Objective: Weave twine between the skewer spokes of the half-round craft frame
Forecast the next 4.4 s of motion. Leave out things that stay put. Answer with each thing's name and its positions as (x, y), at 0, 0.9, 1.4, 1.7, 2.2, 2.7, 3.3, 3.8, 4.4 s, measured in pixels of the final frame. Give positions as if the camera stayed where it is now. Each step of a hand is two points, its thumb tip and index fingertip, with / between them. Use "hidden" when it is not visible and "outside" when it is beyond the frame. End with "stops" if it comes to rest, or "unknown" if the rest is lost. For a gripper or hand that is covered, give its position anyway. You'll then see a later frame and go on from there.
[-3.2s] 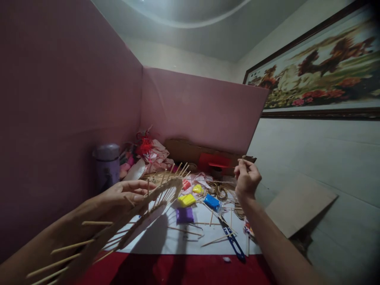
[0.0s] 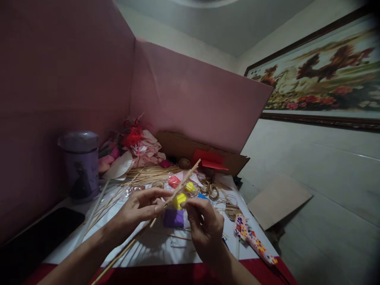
half-round woven frame with skewer spokes: (163, 207) (174, 210) (178, 210) (179, 210) (180, 211) (179, 208) (179, 204) (182, 206) (182, 206)
left hand: (167, 206)/(173, 196) (176, 227)/(183, 217) (178, 229)/(183, 225) (177, 233)/(178, 231) (179, 230)/(183, 230) (178, 226)/(180, 213) (179, 228)/(179, 217) (180, 231)/(181, 222) (181, 231)/(182, 222)
right hand: (188, 209)/(185, 204) (197, 216)/(196, 210) (199, 218)/(197, 213) (198, 221)/(197, 214) (198, 222)/(197, 215) (197, 217)/(196, 211) (199, 206)/(198, 204) (197, 207)/(194, 205) (196, 206)/(194, 204)

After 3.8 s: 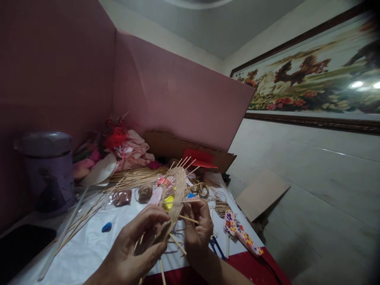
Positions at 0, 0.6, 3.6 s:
half-round woven frame with skewer spokes: (170, 210) (171, 210) (131, 202)
left hand: (169, 238)/(170, 227) (169, 238)/(171, 227) (114, 178)/(125, 182)
right hand: (186, 209)/(184, 208) (186, 208)/(184, 207) (171, 204)/(164, 205)

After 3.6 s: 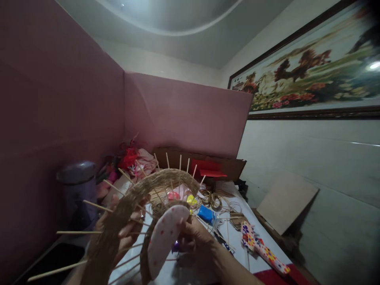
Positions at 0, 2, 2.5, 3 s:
half-round woven frame with skewer spokes: (145, 218) (184, 199) (188, 207) (191, 197)
left hand: (131, 197)/(139, 199) (182, 199)/(184, 203) (178, 205)/(178, 212) (173, 200)/(170, 210)

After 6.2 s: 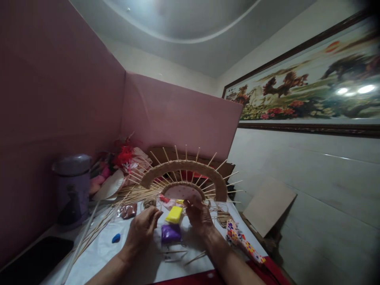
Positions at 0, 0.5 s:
half-round woven frame with skewer spokes: (183, 177) (176, 186)

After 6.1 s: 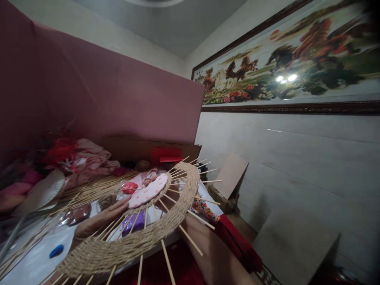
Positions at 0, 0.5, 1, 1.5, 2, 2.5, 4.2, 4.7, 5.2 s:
half-round woven frame with skewer spokes: hidden hidden (129, 201) (136, 175) (136, 173) (135, 173) (132, 189) (129, 182) (129, 177)

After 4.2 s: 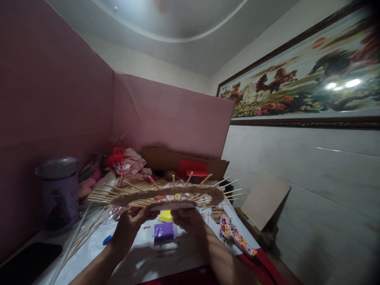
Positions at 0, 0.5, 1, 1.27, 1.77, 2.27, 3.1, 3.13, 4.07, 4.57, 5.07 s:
half-round woven frame with skewer spokes: (167, 196) (165, 189) (164, 184) (164, 183) (164, 181) (163, 183) (163, 183) (163, 183) (169, 179) stops

